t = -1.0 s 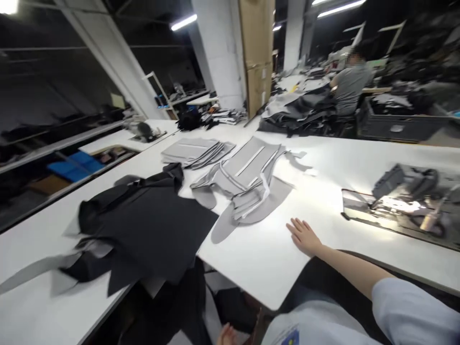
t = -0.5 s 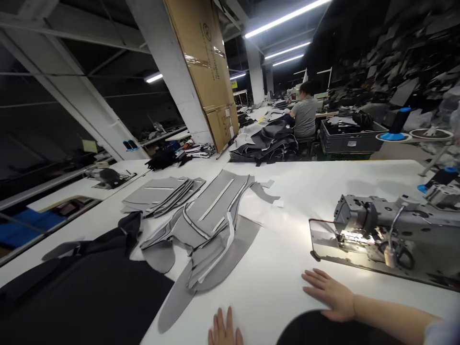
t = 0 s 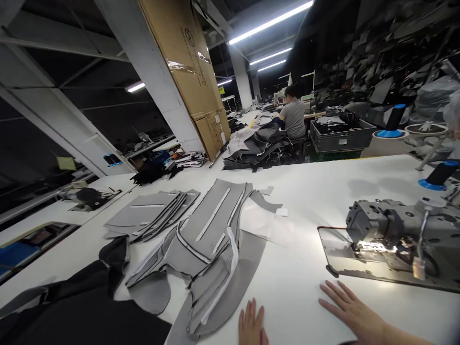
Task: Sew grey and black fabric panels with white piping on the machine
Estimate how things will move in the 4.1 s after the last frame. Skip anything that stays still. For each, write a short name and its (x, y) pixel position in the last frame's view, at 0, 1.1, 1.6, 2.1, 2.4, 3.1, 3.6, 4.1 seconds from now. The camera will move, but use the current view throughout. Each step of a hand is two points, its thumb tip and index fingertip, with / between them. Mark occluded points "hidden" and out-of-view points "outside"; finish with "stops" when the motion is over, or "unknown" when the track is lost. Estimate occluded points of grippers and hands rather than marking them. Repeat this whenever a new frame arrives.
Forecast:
left hand: (257, 330)/(262, 309) (296, 300)/(302, 294) (299, 298)/(303, 291) (295, 295)/(301, 290) (288, 290)/(297, 284) (289, 314)/(277, 297) (296, 277)/(289, 263) (299, 277)/(299, 265)
right hand: outside/(324, 304) outside/(331, 311) unknown

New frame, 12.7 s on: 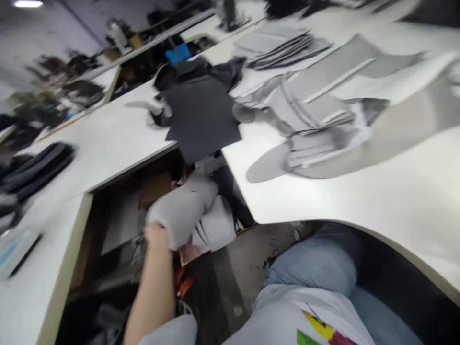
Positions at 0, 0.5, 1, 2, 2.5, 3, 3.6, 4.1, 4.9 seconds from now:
grey fabric panel assembly with white piping: (320, 115) (320, 115) (320, 115) (320, 115) (349, 117) (414, 121) (357, 185) (352, 185) (346, 184)
black fabric panel with light grey patch: hidden outside outside outside (410, 186) (412, 212) (421, 253) (423, 265) (424, 284)

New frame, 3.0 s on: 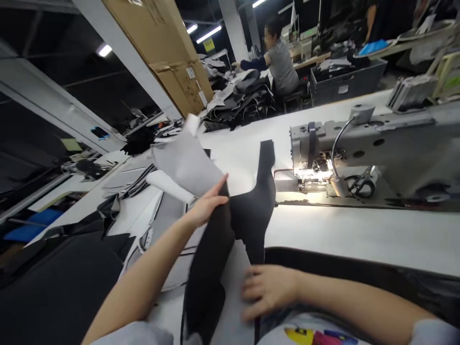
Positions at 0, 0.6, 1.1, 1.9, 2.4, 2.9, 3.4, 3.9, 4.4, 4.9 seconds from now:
grey fabric panel assembly with white piping: (172, 220) (205, 250) (210, 246) (217, 242) (224, 236) (228, 234) (233, 231) (233, 235) (238, 232) (238, 238)
black fabric panel with light grey patch: (234, 240) (275, 241) (281, 249) (289, 260) (294, 257) (299, 261) (303, 259) (304, 261) (301, 258) (304, 250)
left hand: (232, 205)/(232, 182) (260, 232)/(257, 209) unknown
right hand: (258, 304)/(244, 308) (257, 298)/(260, 301) (281, 267)/(269, 260) (287, 244)/(280, 238) (294, 244)/(284, 235) (295, 244)/(289, 241) (300, 248)/(295, 247) (299, 247)/(294, 245) (295, 277)/(290, 274) (298, 276)/(290, 272)

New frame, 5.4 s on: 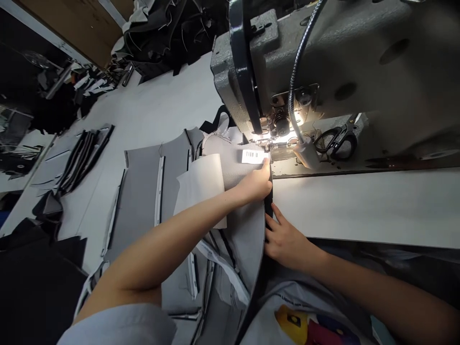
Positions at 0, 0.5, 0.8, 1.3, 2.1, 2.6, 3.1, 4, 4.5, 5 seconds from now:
grey fabric panel assembly with white piping: (183, 240) (188, 234) (189, 249) (169, 265) (167, 210) (173, 212) (182, 208) (191, 199) (195, 195) (195, 186)
black fabric panel with light grey patch: (266, 251) (265, 259) (264, 257) (269, 243) (247, 260) (230, 282) (229, 279) (237, 282) (236, 297) hidden
left hand: (263, 183)/(265, 158) (267, 190)/(268, 165) (270, 180)/(269, 159) (226, 236)/(227, 210) (167, 189)/(176, 179) (256, 203)/(261, 175) (264, 195)/(268, 169) (267, 192)/(266, 164) (266, 198)/(267, 169) (261, 207)/(264, 178)
right hand: (262, 241)/(263, 242) (263, 236)/(261, 232) (268, 228)/(267, 231) (271, 225)/(256, 226) (260, 266)/(240, 254) (247, 254)/(236, 248) (254, 252)/(245, 244) (249, 243)/(247, 243) (234, 256)/(228, 248) unknown

